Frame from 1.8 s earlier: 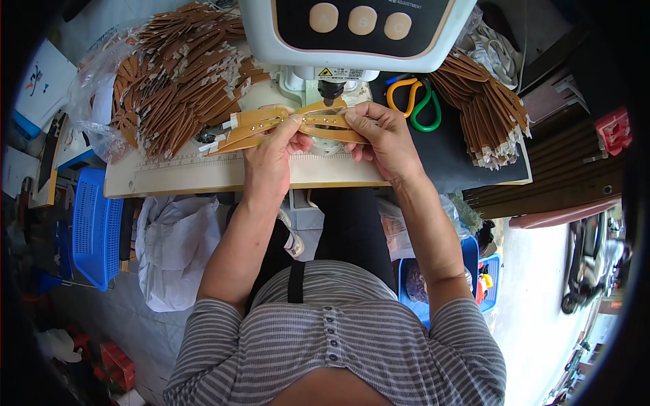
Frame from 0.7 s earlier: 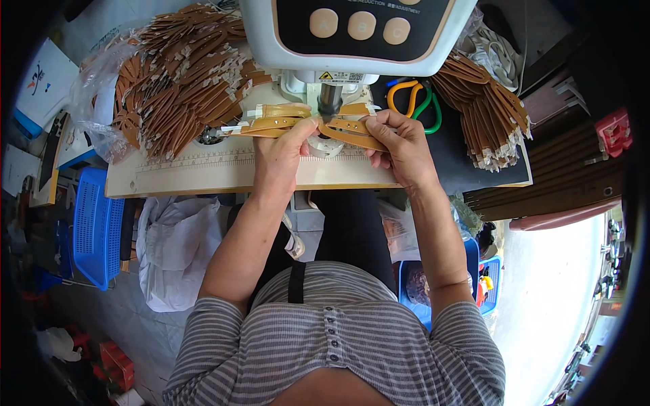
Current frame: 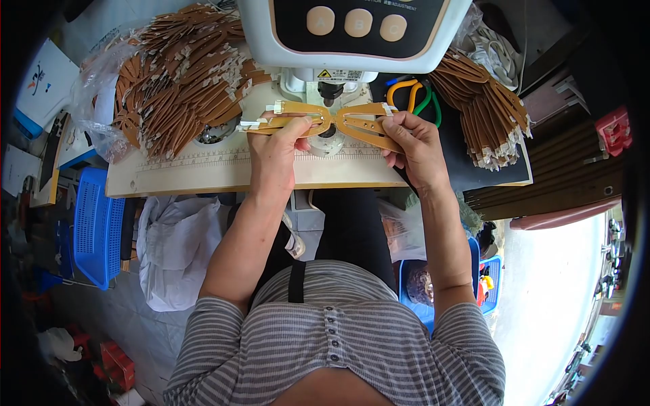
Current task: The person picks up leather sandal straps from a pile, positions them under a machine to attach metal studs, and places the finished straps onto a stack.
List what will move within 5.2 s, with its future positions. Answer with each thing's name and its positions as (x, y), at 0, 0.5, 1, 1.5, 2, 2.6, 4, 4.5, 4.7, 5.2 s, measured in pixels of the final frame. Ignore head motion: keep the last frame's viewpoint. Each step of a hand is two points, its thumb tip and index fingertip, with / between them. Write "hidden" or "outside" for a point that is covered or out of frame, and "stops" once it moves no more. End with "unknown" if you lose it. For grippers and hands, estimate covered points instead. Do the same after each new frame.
tan leather sandal strap: (334, 119) (337, 120) (338, 121) (355, 120) (357, 122) (365, 121) (524, 78) (484, 85) stops
tan leather sandal strap: hidden hidden hidden hidden hidden hidden hidden hidden (175, 93) (263, 169)
left hand: (308, 120)/(303, 112) (311, 120)/(306, 114) (312, 120)/(307, 116) (307, 118)/(306, 119) (309, 121)/(310, 119) (316, 122)/(317, 118) (212, 95)/(209, 85) (180, 90)/(177, 84) (174, 96)/(171, 83) (262, 175)/(265, 155)
right hand: (388, 119)/(382, 130) (391, 121)/(385, 132) (390, 123)/(385, 133) (408, 122)/(400, 130) (408, 125)/(400, 134) (416, 126)/(408, 133) (551, 123)/(545, 115) (531, 107)/(536, 118) (489, 128)/(490, 126) (325, 164)/(320, 158)

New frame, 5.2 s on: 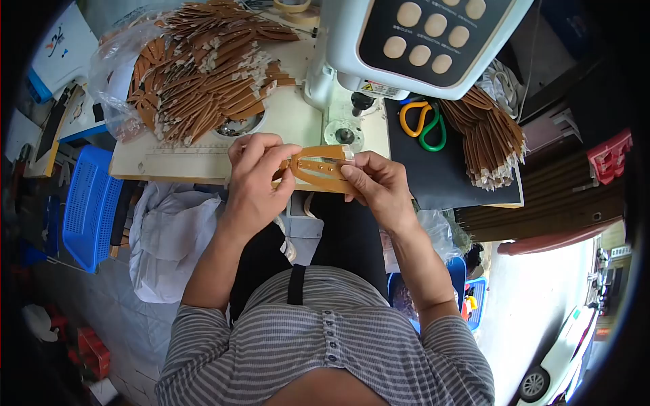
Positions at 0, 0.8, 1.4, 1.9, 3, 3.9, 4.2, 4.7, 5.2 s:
tan leather sandal strap: (288, 165) (313, 127) (312, 127) (313, 129) (324, 126) (337, 128) (338, 129) (350, 129) (357, 130)
left hand: (285, 171)/(294, 152) (316, 123)/(314, 114) (315, 125)/(311, 116) (316, 127)/(314, 120) (326, 125)/(319, 116) (333, 126)/(328, 111) (333, 127)/(329, 113) (323, 123)/(322, 118) (330, 126)/(324, 121)
right hand: (347, 168)/(342, 162) (362, 126)/(356, 130) (361, 125)/(356, 127) (361, 126)/(357, 128) (369, 127)/(365, 132) (386, 132)/(381, 136) (385, 134)/(381, 140) (396, 137)/(392, 143) (401, 139)/(397, 145)

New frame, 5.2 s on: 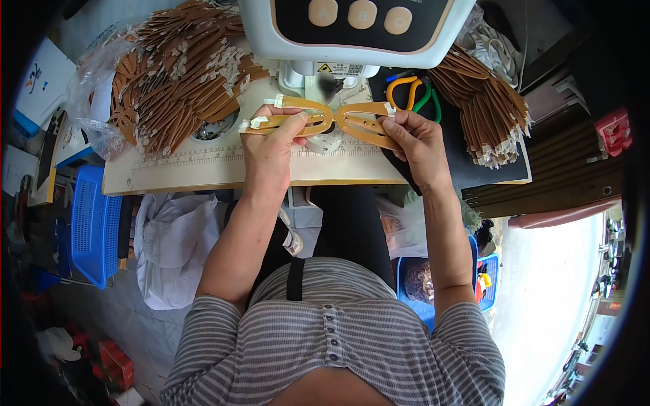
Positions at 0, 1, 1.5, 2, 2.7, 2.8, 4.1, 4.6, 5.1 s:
tan leather sandal strap: (334, 117) (353, 118) (356, 117) (358, 118) (365, 119) (365, 118) (499, 72) (474, 83) (474, 83)
left hand: (303, 116)/(297, 112) (307, 116)/(308, 113) (313, 114)/(311, 112) (314, 115)/(313, 112) (316, 115)/(316, 113) (315, 115)/(315, 113) (199, 107)/(198, 97) (174, 90)/(175, 87) (159, 98)/(166, 82)
right hand: (386, 121)/(382, 127) (404, 122)/(399, 126) (405, 124)/(400, 128) (407, 126)/(402, 129) (414, 127)/(408, 128) (414, 128)/(407, 129) (531, 92)/(532, 100) (517, 114)/(521, 114) (418, 157)/(420, 158)

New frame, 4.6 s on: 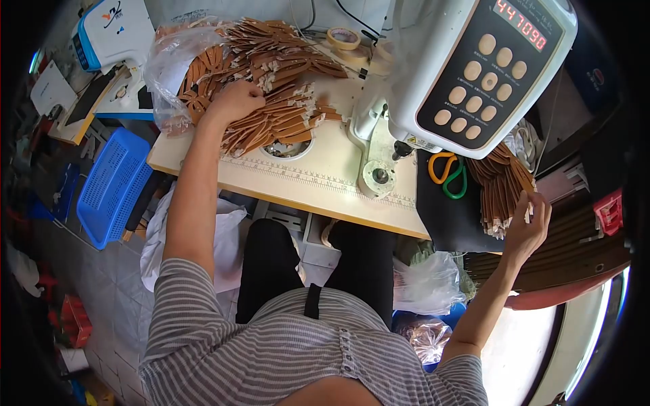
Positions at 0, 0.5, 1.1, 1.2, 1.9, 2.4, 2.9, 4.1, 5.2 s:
tan leather sandal strap: hidden hidden (253, 124) (251, 124) (337, 194) (350, 169) (357, 160) (371, 165) (385, 169)
left hand: (259, 100)/(259, 98) (244, 102)/(254, 90) (253, 127)/(263, 113) (253, 129)/(264, 116) (338, 214)/(350, 206) (365, 173)/(366, 160) (372, 165)/(370, 154) stops
right hand: (525, 195)/(528, 195) (448, 217)/(450, 217) (355, 222)/(358, 221) (355, 220)/(355, 218) (391, 198)/(388, 195) (400, 171)/(397, 174) (400, 166)/(398, 165) (413, 168)/(411, 169) (426, 172)/(424, 173)

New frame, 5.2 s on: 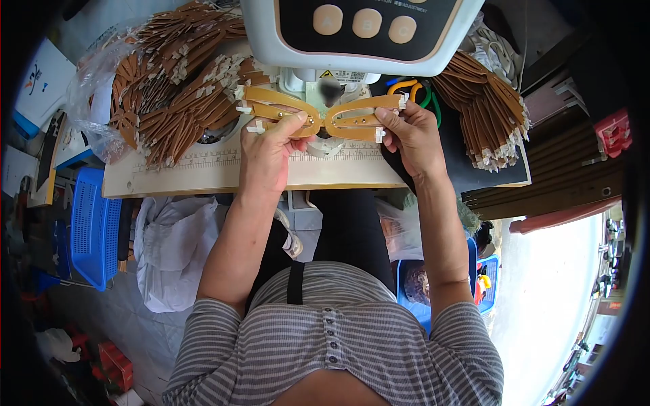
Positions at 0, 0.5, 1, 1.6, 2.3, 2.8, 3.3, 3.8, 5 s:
tan leather sandal strap: (324, 121) (336, 121) (336, 122) (345, 122) (357, 121) (358, 123) (363, 121) (366, 124) (497, 85)
left hand: (302, 115)/(300, 109) (309, 119)/(306, 111) (310, 118)/(307, 112) (305, 112)/(307, 111) (311, 114)/(310, 112) (313, 115)/(312, 111) (310, 113)/(311, 111) (315, 118)/(313, 113) (186, 112)/(174, 101)
right hand: (379, 111)/(378, 112) (388, 110)/(387, 113) (387, 112)/(387, 115) (397, 111)/(396, 112) (406, 108)/(405, 110) (404, 111)/(402, 113) (409, 110)/(409, 112) (411, 112)/(410, 115) (535, 101)/(536, 102)

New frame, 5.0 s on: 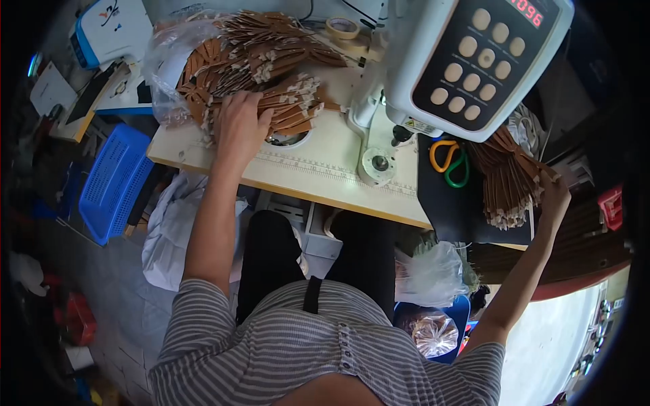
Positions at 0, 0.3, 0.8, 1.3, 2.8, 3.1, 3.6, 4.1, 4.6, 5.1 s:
tan leather sandal strap: hidden (259, 103) (289, 129) (288, 145) (350, 158) (355, 147) (355, 147) (359, 145) (362, 147) (375, 152)
tan leather sandal strap: hidden hidden (280, 134) (267, 146) (276, 153) stops
left hand: (270, 110)/(261, 96) (270, 114)/(257, 100) (302, 142)/(301, 115) (302, 173)/(314, 135) (361, 160)/(359, 142) (366, 151)/(362, 138) (365, 150)/(360, 140) (370, 149)/(366, 139) (373, 152)/(369, 140) (374, 149)/(372, 142)
right hand: (548, 172)/(549, 174) (552, 183)/(565, 185) (361, 182)/(365, 168) (338, 163)/(341, 165) (398, 156)/(393, 150) (401, 153)/(400, 146) (397, 152)/(396, 146) (402, 151)/(402, 146) (403, 155)/(403, 150) (418, 156)/(417, 151)

